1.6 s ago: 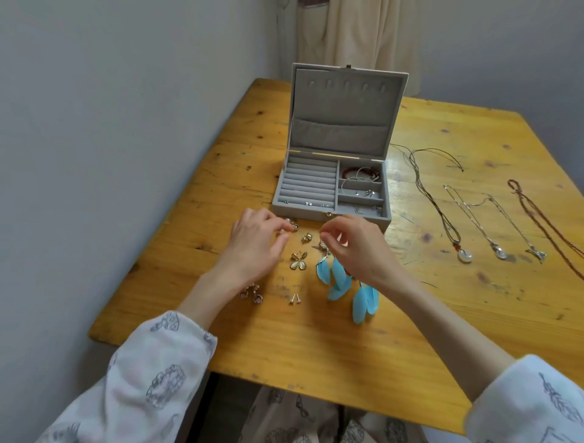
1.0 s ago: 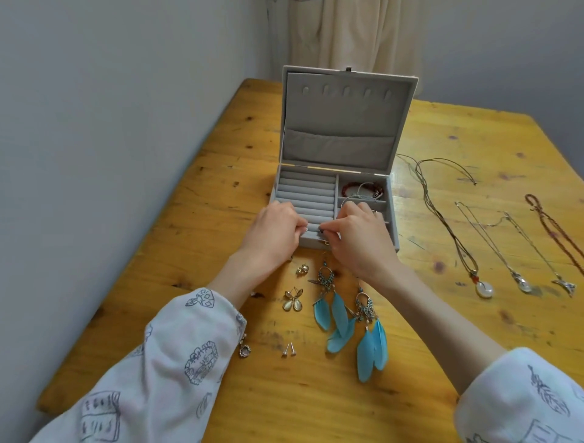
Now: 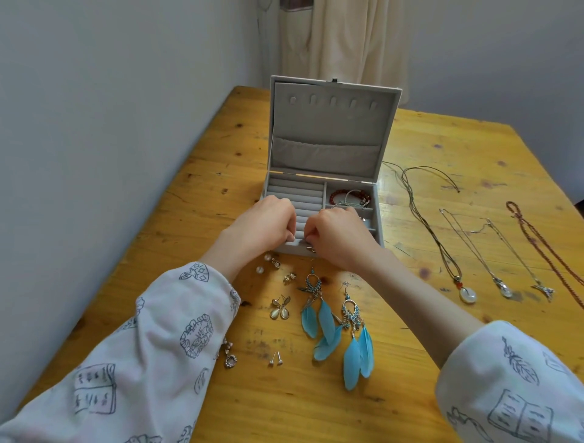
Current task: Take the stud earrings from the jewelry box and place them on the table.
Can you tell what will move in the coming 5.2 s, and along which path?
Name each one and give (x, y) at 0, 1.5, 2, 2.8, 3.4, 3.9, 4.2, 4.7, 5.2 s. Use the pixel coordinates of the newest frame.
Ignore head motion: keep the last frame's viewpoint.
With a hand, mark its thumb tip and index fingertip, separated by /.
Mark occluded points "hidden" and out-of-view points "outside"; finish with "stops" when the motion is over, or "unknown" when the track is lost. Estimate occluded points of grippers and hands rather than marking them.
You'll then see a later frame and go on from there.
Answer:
small dark-headed stud earring: (260, 240) (260, 240) (260, 240) (260, 240) (262, 236) (264, 234) (263, 235) (268, 235) (272, 234)
left hand: (293, 232)/(293, 232) (321, 374)/(314, 373) (322, 371)/(320, 365) (328, 377)/(330, 368) (283, 248)/(291, 240) (269, 222)/(273, 218) (273, 223)/(277, 217) (278, 232)/(271, 229) (276, 228)/(271, 224)
right hand: (306, 227)/(305, 232) (323, 372)/(315, 370) (324, 376)/(321, 376) (344, 379)/(338, 377) (334, 263)/(327, 261) (306, 224)/(297, 216) stops

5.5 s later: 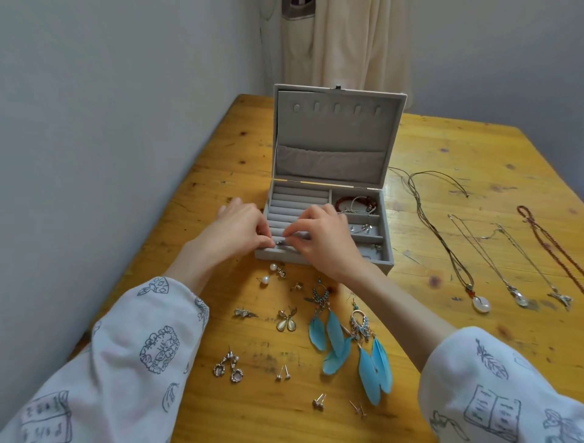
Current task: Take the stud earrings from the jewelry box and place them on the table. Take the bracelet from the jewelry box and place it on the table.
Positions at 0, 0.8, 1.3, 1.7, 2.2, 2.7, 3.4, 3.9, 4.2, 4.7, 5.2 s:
small dark-headed stud earring: (276, 244) hidden hidden hidden (419, 401) stops
small dark-headed stud earring: (283, 243) (353, 290) (407, 326) (434, 386) (422, 402) stops
pale green cord bracelet with red beads: (360, 205) (360, 205) (360, 205) (360, 205) (360, 205) (360, 205) (360, 205) (360, 205) (351, 206) (376, 197) (419, 198)
left hand: (279, 237)/(275, 234) (266, 229)/(266, 223) (382, 324)/(381, 320) (437, 367)/(430, 360) (439, 394)/(429, 383) (420, 378)/(419, 373) (360, 268)/(362, 262) (338, 225)/(330, 193) (335, 224)/(328, 193) (342, 206)/(336, 180) (405, 191)/(414, 195)
right hand: (285, 232)/(282, 229) (281, 228)/(286, 235) (410, 325)/(404, 324) (438, 375)/(434, 372) (425, 398)/(422, 393) (426, 402)/(427, 400) (408, 286)/(400, 280) (371, 194)/(364, 200) (350, 194)/(361, 194) (376, 179)/(370, 188) (437, 194)/(431, 199)

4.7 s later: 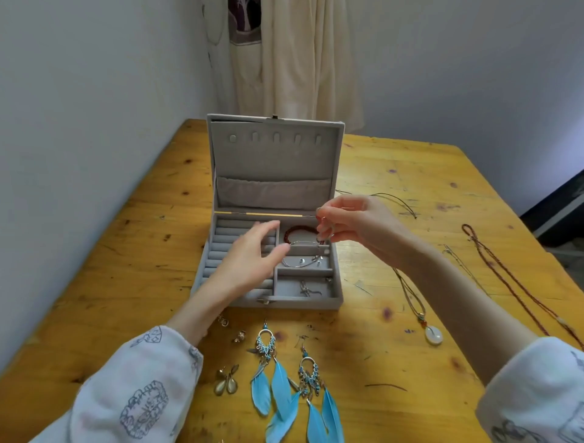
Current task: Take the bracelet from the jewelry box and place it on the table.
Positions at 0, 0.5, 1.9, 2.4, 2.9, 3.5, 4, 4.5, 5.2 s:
pale green cord bracelet with red beads: (320, 230) (356, 237) (364, 275) (409, 370) (448, 408) stops
red bead bracelet: (303, 236) (303, 236) (303, 236) (303, 236) (303, 236) (305, 235) (320, 231) (419, 294) (492, 408)
left hand: (288, 240)/(281, 211) (342, 229)/(352, 233) (355, 242)/(364, 243) (358, 293)/(348, 247) (361, 295)/(350, 250) (295, 222)/(291, 222) (319, 216)/(322, 217) (407, 271)/(414, 261) (498, 380)/(501, 373)
right hand: (319, 212)/(315, 220) (372, 233)/(368, 238) (369, 284)/(366, 275) (426, 383)/(418, 354) (459, 409)/(453, 374) (333, 274)/(328, 250) (345, 246)/(350, 220) (451, 305)/(449, 309) (537, 436)/(533, 438)

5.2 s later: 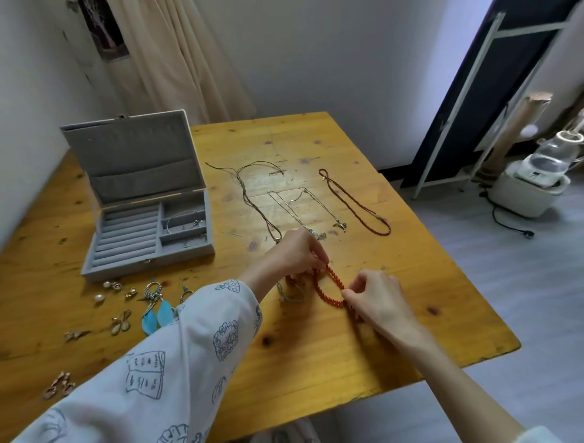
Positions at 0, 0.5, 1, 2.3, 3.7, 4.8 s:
red bead bracelet: (331, 286) (332, 298) stops
thin silver bangle bracelet: (183, 222) (183, 222) (182, 223) (167, 185) (330, 254) (381, 281)
left hand: (324, 264)/(329, 259) (273, 230)/(283, 229) (164, 211)/(164, 204) (169, 161)/(177, 164) (315, 243)/(317, 244) (268, 230)/(276, 231)
right hand: (345, 288)/(345, 290) (291, 249)/(297, 252) (196, 221)/(199, 214) (182, 201)/(169, 212) (349, 260)/(345, 263) (290, 236)/(291, 249)

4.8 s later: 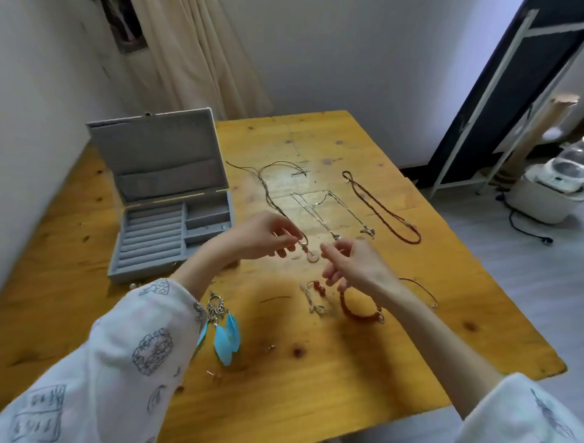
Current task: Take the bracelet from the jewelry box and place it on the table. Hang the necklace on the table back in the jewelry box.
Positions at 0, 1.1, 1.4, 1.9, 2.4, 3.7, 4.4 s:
fine silver chain bracelet: hidden (206, 248) (190, 231) (176, 211) (194, 218) (447, 286) (449, 285)
left hand: (297, 236)/(304, 236) (211, 235)/(212, 235) (193, 219)/(191, 217) (178, 200)/(181, 194) (179, 208)/(192, 204) (425, 259)/(425, 253) (408, 246)/(409, 248)
right hand: (320, 242)/(319, 256) (222, 230)/(225, 232) (223, 230)/(220, 230) (190, 221)/(181, 223) (224, 209)/(220, 211) (464, 288)/(465, 297) (464, 269)/(474, 291)

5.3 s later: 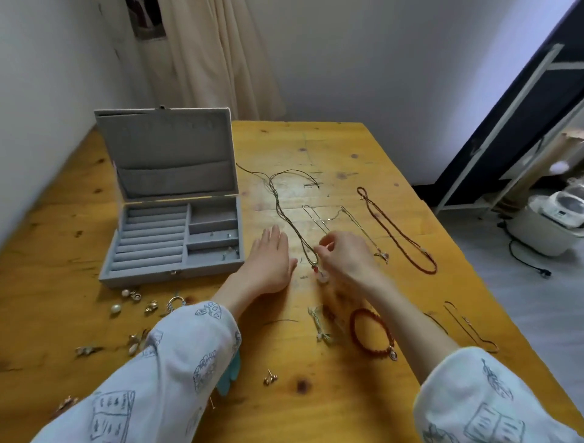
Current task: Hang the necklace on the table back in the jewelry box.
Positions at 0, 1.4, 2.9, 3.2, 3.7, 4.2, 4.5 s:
dark cord necklace with round white pendant: (292, 225) (188, 119) (199, 122) (199, 125) (206, 134) (206, 145) (207, 150)
left hand: (291, 256)/(282, 226) (150, 37)/(157, 79) (170, 112)/(174, 109) (174, 114)/(173, 128) (179, 124)/(184, 139) (183, 143)/(183, 139) (183, 157)/(183, 148)
right hand: (316, 244)/(321, 244) (216, 114)/(202, 130) (192, 106)/(208, 120) (194, 110)/(209, 123) (211, 133)/(215, 138) (201, 145)/(214, 151) (208, 164)/(216, 163)

